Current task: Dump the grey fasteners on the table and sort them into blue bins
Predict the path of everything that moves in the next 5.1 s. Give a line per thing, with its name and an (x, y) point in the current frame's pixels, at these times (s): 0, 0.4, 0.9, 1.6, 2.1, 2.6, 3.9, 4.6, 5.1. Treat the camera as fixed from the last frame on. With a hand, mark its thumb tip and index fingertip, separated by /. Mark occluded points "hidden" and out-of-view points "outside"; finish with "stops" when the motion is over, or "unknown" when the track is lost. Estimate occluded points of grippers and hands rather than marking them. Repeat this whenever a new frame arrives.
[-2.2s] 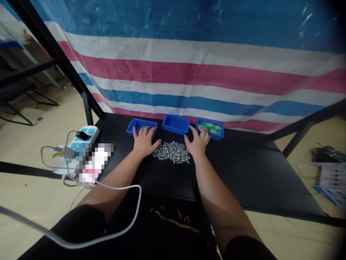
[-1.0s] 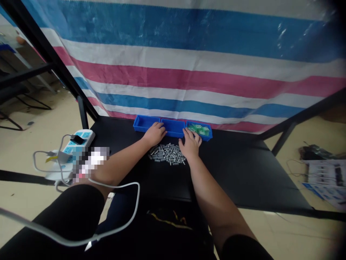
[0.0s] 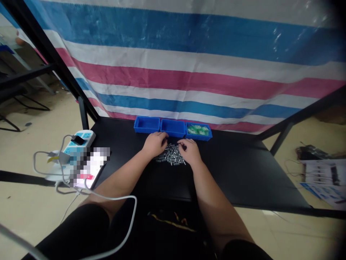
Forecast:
small grey fastener: hidden hidden hidden (170, 144) (146, 125) hidden hidden hidden hidden
left hand: (166, 140)/(168, 138) (165, 147)/(168, 145) (166, 147)/(169, 146) (172, 147)/(174, 143) (147, 127)/(150, 126) (149, 131)/(150, 127) (148, 133)/(150, 129) (160, 137)/(162, 136) (170, 146)/(174, 141)
right hand: (181, 145)/(178, 143) (180, 147)/(176, 143) (179, 145)/(176, 143) (173, 145)/(172, 144) (179, 141)/(178, 139) (179, 139)/(181, 139) (175, 146)/(171, 146) (176, 146)/(173, 145) (172, 145)/(171, 143)

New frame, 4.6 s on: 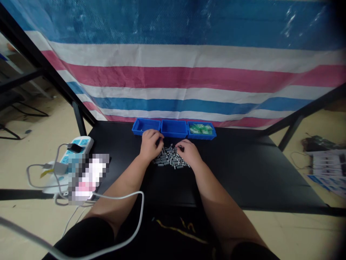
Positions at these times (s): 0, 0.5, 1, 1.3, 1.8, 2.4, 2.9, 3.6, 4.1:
small grey fastener: hidden (172, 146) (149, 127) hidden hidden hidden hidden hidden hidden
left hand: (161, 140)/(163, 139) (172, 150)/(176, 144) (148, 131)/(151, 128) (146, 131)/(149, 130) (150, 134)/(151, 131) (152, 140)/(152, 131) (154, 141)/(155, 131) (156, 141)/(158, 134) (170, 152)/(173, 147)
right hand: (179, 148)/(175, 148) (174, 148)/(173, 146) (177, 148)/(174, 146) (173, 149)/(168, 147) (180, 143)/(177, 143) (182, 141)/(183, 129) (179, 146)/(177, 146) (180, 147)/(177, 147) (173, 150)/(171, 149)

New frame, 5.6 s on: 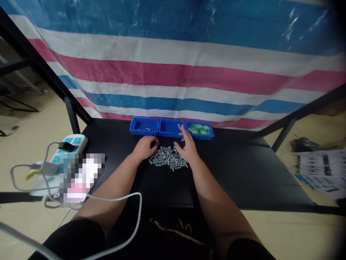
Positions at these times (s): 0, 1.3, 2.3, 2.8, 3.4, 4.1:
small grey fastener: hidden hidden hidden (171, 149) (177, 144) (186, 137)
left hand: (157, 145)/(158, 144) (148, 131)/(145, 127) (149, 131)/(145, 132) (152, 133)/(150, 129) (162, 138)/(162, 134) (159, 138)/(158, 137)
right hand: (177, 143)/(181, 126) (178, 141)/(178, 134) (180, 143)/(178, 143) (173, 151)/(172, 150) (176, 144)/(175, 144) (185, 139)/(187, 136)

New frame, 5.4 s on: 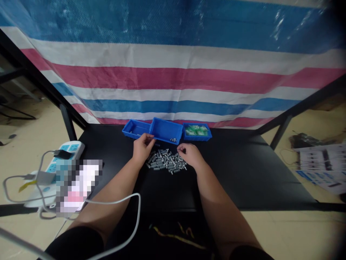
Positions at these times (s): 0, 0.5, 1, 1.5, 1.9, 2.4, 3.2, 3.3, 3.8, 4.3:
small grey fastener: hidden hidden hidden hidden hidden hidden hidden (185, 159) (184, 153) (180, 143)
right hand: (179, 150)/(177, 150) (183, 144)/(180, 137) (185, 165)/(187, 163) (183, 164)/(184, 163) (184, 162)/(185, 162) (184, 155)/(184, 153) (186, 161)/(186, 162) (186, 162)/(185, 162) (186, 154)/(187, 153) (181, 145)/(179, 139)

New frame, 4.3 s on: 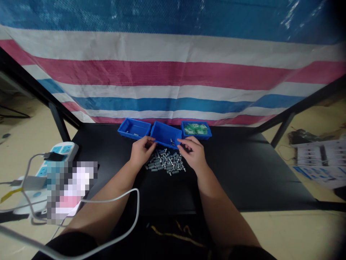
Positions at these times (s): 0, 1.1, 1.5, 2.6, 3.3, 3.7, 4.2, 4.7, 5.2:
left hand: (156, 143)/(155, 140) (150, 140)/(151, 132) (152, 145)/(154, 131) (153, 146)/(156, 134) (153, 147)/(158, 140) (154, 151)/(159, 149) (155, 152)/(160, 150) (156, 152)/(160, 150) (158, 154)/(160, 150)
right hand: (179, 146)/(177, 139) (176, 149)/(176, 134) (177, 148)/(178, 132) (179, 152)/(180, 151) (177, 151)/(179, 149) (175, 156)/(176, 156) (176, 153)/(177, 151) (180, 153)/(180, 151) (175, 143)/(174, 140)

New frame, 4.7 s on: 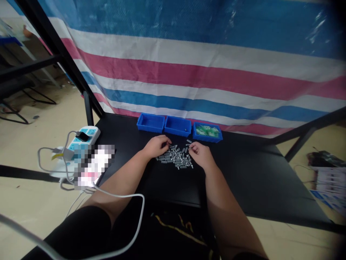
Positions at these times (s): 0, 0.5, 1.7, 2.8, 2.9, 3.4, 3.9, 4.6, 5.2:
left hand: (167, 146)/(172, 145) (169, 148)/(171, 145) (171, 146)/(174, 142) (159, 136)/(160, 134) (160, 138)/(159, 137) (160, 141)/(159, 140) stops
right hand: (190, 150)/(189, 149) (186, 140)/(185, 137) (188, 143)/(184, 141) (186, 155)/(185, 154) (188, 156)/(187, 155) (188, 150)/(187, 150) (186, 143)/(184, 141) (185, 155)/(185, 156) (185, 156)/(185, 154)

